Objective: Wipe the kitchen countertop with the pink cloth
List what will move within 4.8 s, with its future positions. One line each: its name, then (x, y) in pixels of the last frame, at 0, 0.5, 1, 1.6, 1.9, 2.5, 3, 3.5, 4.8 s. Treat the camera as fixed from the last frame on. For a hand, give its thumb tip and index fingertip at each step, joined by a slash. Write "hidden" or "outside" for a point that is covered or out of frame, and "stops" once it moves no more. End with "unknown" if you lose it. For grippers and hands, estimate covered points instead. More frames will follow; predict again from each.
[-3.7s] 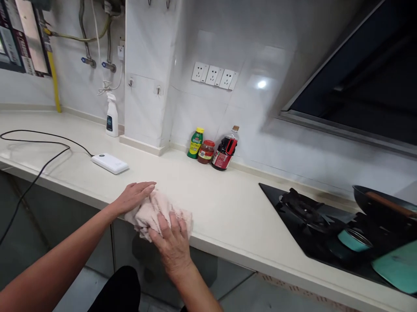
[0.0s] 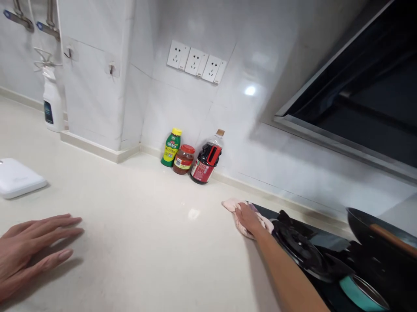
pink cloth: (246, 218) (232, 205) (220, 194) (132, 245) (197, 208) (258, 278) outside (93, 279) outside

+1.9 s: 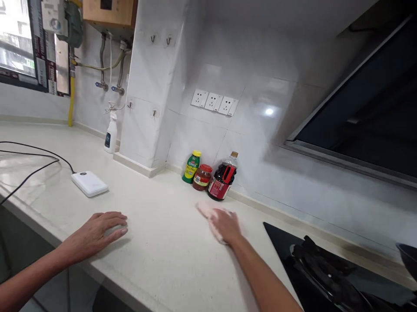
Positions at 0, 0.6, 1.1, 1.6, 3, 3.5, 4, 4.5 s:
pink cloth: (215, 220) (277, 299) outside (139, 256) outside outside outside outside
left hand: (124, 233)/(128, 227) (126, 229)/(128, 225) (127, 232)/(129, 226) (123, 224)/(127, 225) (126, 228)/(129, 225) (125, 228)/(129, 225) (125, 230)/(129, 226) (127, 233)/(131, 225)
right hand: (214, 219)/(212, 214) (262, 300)/(267, 276) outside (116, 264)/(128, 240) outside outside outside outside/(194, 308)

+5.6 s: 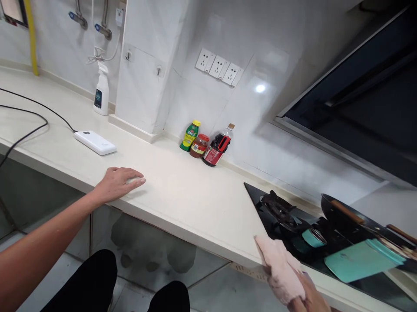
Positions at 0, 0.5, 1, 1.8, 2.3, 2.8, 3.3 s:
pink cloth: (281, 270) (258, 242) (245, 197) (168, 159) (196, 169) (185, 176) (167, 187)
right hand: (286, 288)/(283, 262) (244, 244)/(246, 227) (230, 184)/(233, 182) (156, 159)/(159, 151) (190, 165)/(192, 161) unknown

